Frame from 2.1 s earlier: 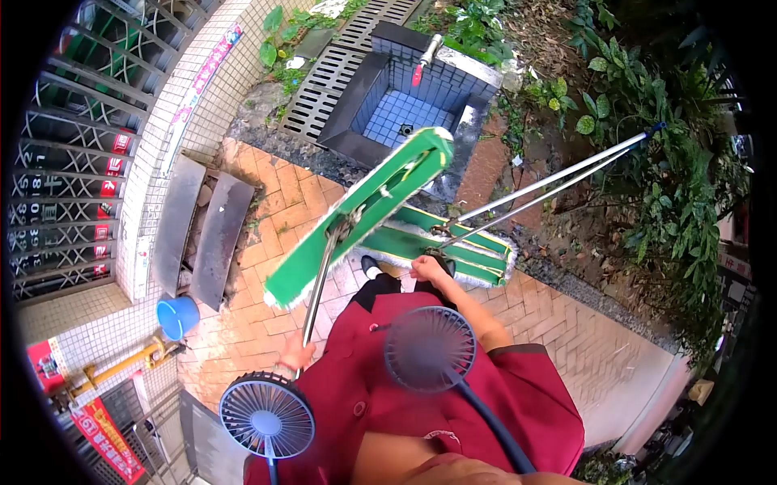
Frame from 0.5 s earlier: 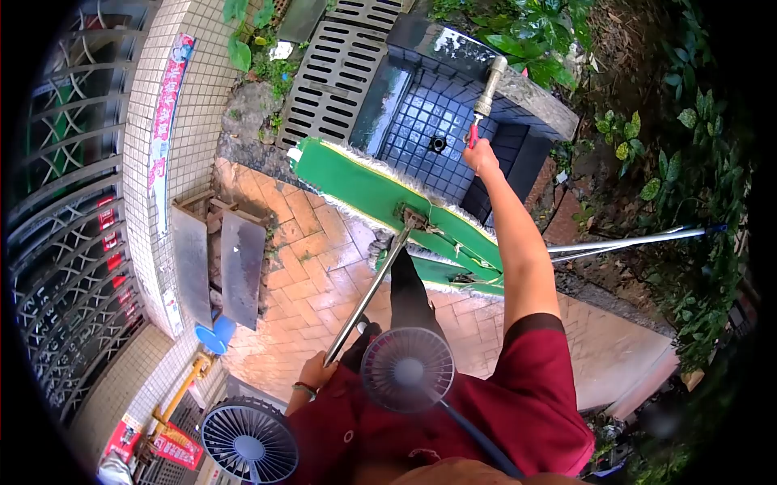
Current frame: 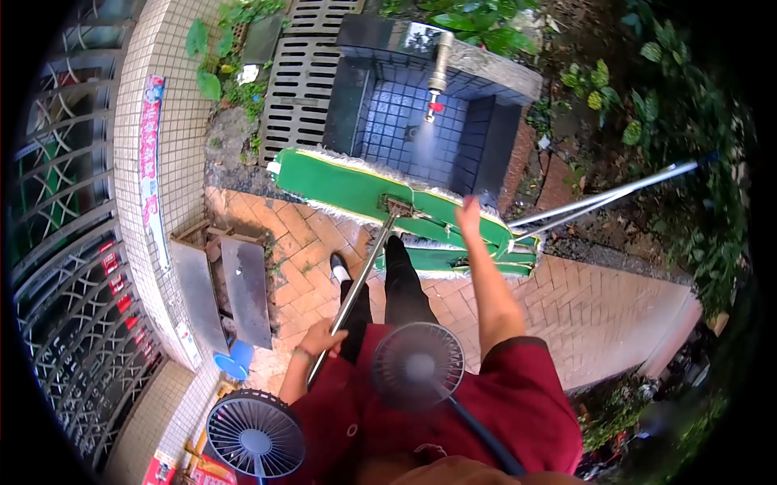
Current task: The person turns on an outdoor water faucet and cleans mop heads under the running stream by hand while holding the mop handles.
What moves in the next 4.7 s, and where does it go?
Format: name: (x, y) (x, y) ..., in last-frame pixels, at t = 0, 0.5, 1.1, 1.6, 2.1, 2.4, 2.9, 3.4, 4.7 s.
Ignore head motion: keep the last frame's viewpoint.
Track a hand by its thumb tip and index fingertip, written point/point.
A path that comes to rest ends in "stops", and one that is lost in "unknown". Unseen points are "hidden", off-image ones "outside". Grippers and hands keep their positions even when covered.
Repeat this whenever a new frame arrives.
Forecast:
green flat mop with metal handle: (395, 209) (388, 251) (416, 299) (464, 234) (421, 220) (432, 185) (368, 242) (323, 294) (363, 249)
left hand: (346, 334)/(339, 335) (307, 345)/(307, 335) (287, 399)/(287, 384) (356, 287)/(351, 284) (365, 263)/(362, 266) (337, 302)/(353, 300) (292, 324)/(303, 322) (276, 421)/(296, 417) (308, 309)/(315, 308)
right hand: (457, 206)/(466, 198) (507, 299)/(518, 294) (557, 354)/(560, 343) (508, 332)/(516, 327) (433, 294)/(433, 285) (482, 206)/(475, 187) (404, 296)/(400, 288) (383, 313)/(379, 306) (392, 313)/(386, 301)

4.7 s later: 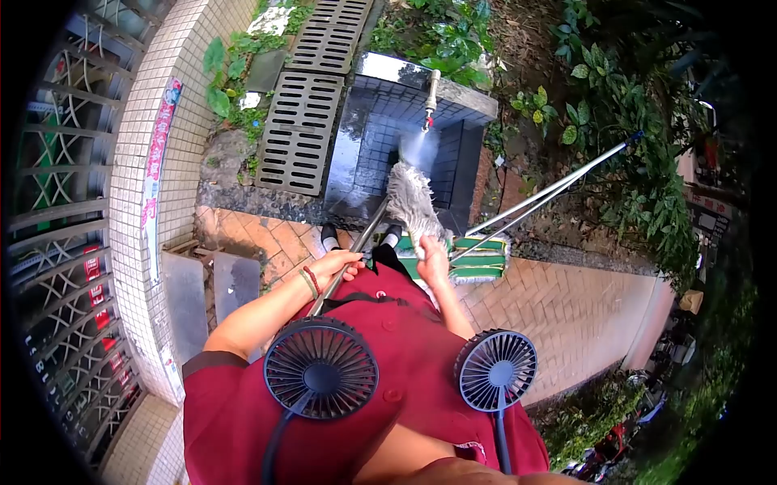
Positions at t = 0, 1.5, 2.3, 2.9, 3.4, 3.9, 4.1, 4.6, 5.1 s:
green flat mop with metal handle: (404, 200) (411, 176) (431, 154) (435, 191) (413, 215) (422, 209) (415, 194) (414, 183) (429, 159)
left hand: (360, 255)/(363, 257) (365, 239)/(371, 246) (394, 236)/(399, 241) (399, 254)/(399, 258) (374, 265)/(372, 268) (376, 274)/(377, 276) (382, 261)/(381, 264) (392, 248)/(394, 252) (396, 238)/(398, 244)
right hand: (425, 256)/(421, 244) (453, 202)/(447, 195) (471, 160)/(465, 151) (456, 227)/(452, 217) (428, 270)/(425, 261) (463, 246)/(457, 232) (449, 208)/(441, 199) (428, 205)/(420, 197) (474, 168)/(467, 160)

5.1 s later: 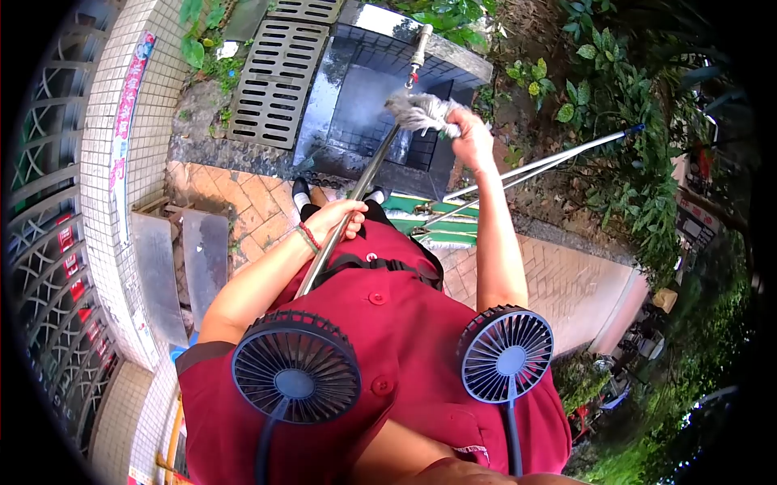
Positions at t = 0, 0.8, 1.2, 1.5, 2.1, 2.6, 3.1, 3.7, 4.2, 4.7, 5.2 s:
green flat mop with metal handle: (407, 119) (362, 178) (353, 198) (370, 190) (396, 135) (413, 116) (391, 112) (396, 159) (400, 178) (384, 152) (418, 104)
left hand: (362, 205)/(364, 211) (322, 226)/(325, 231) (301, 252)/(304, 257) (317, 252)/(313, 255) (347, 202)/(347, 205) (364, 192)/(360, 196) (352, 192)/(347, 196) (346, 201)/(343, 202) (346, 233)/(341, 231) (348, 213)/(350, 214) (368, 190)/(370, 193)
right hand: (458, 134)/(451, 124) (351, 230)/(346, 215) (347, 253)/(339, 239) (377, 233)/(369, 221) (411, 171)/(400, 158) (451, 147)/(442, 136) (421, 132)/(409, 121) (417, 209)/(411, 198) (429, 247)/(428, 237) (404, 182)/(396, 173) (470, 111)/(460, 97)

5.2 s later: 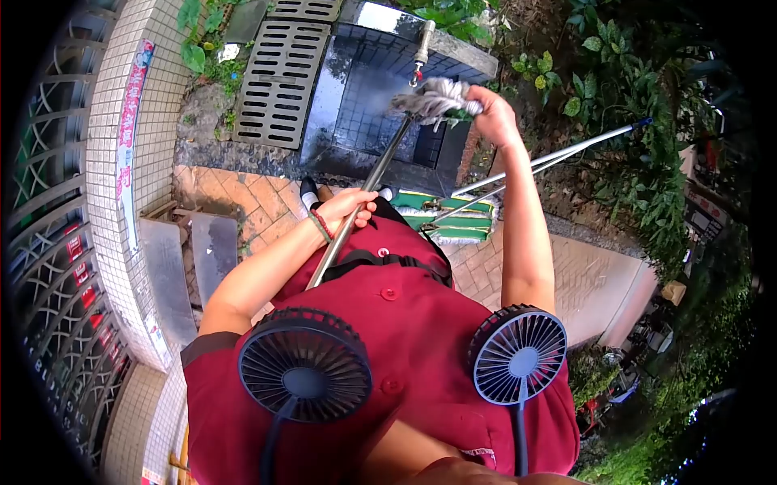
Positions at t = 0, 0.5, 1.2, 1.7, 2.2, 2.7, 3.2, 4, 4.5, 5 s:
green flat mop with metal handle: (421, 107) (425, 114) (384, 189) (391, 173) (373, 156) (399, 135) (400, 114) (388, 121) (397, 138) (392, 123)
left hand: (374, 194)/(376, 197) (376, 195)/(379, 198) (340, 231)/(337, 230) (343, 241)/(339, 243) (340, 247)/(341, 254) (366, 202)/(363, 206) (371, 187)/(368, 191) (357, 189)/(356, 195) (374, 205)/(374, 209) (362, 187)/(363, 192)
right hand: (475, 112)/(464, 98) (478, 122)/(469, 110) (394, 252)/(391, 242) (432, 184)/(426, 176) (332, 197)/(336, 197) (366, 176)/(363, 169) (411, 123)/(404, 115) (395, 139)/(387, 128) (361, 180)/(358, 174) (402, 142)/(393, 131)

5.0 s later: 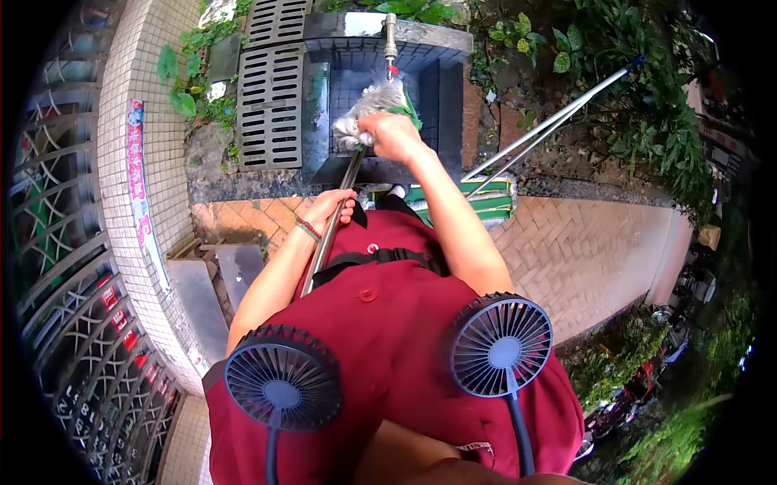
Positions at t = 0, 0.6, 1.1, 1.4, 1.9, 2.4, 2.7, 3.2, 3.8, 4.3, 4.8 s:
green flat mop with metal handle: (363, 124) (345, 159) (340, 181) (339, 179) (344, 167) (356, 144) (389, 108) (364, 145) (342, 172) (348, 185) (369, 164)
left hand: (350, 192)/(353, 197) (321, 205)/(318, 209) (309, 230)/(307, 235) (310, 231)/(308, 234) (317, 221)/(315, 226) (337, 211)/(336, 215) (356, 205)/(352, 205) (346, 204)/(347, 209) (331, 225)/(326, 229) (325, 237)/(323, 242) (341, 211)/(337, 217)
right hand: (377, 139)/(365, 131) (330, 204)/(327, 192) (323, 229)/(315, 217) (322, 225)/(316, 215) (325, 211)/(320, 204) (353, 156)/(338, 145) (394, 85)/(385, 78) (353, 161)/(341, 152) (325, 211)/(317, 201) (349, 222)/(339, 211) (373, 202)/(364, 190)

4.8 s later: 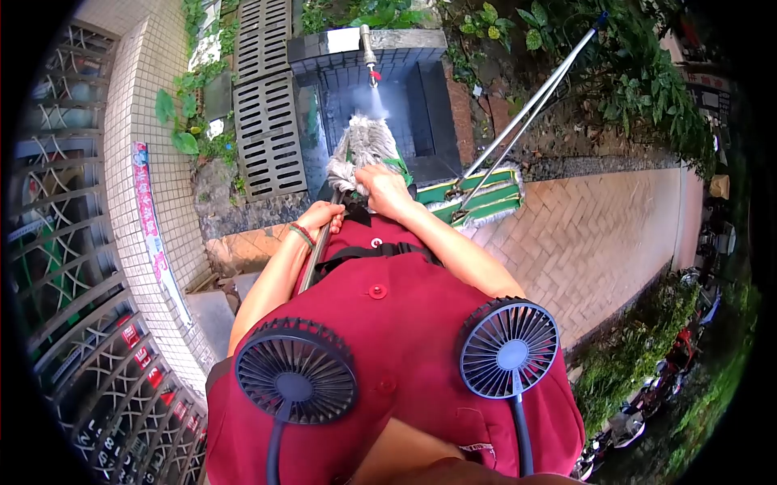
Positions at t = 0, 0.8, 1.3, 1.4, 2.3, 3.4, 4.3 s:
green flat mop with metal handle: (363, 155) (341, 118) (335, 116) (336, 119) (342, 143) (363, 112) (355, 172)
left hand: (344, 207)/(341, 212) (343, 185)/(344, 190) (341, 185)/(344, 189) (340, 187)/(342, 192) (328, 202)/(332, 206) (351, 182)/(348, 187) (329, 240)/(324, 244)
right hand: (372, 189)/(362, 179) (342, 109)/(330, 100) (342, 105)/(329, 99) (349, 111)/(335, 106) (324, 177)/(314, 172) (372, 108)/(365, 100) (361, 195)/(349, 183)

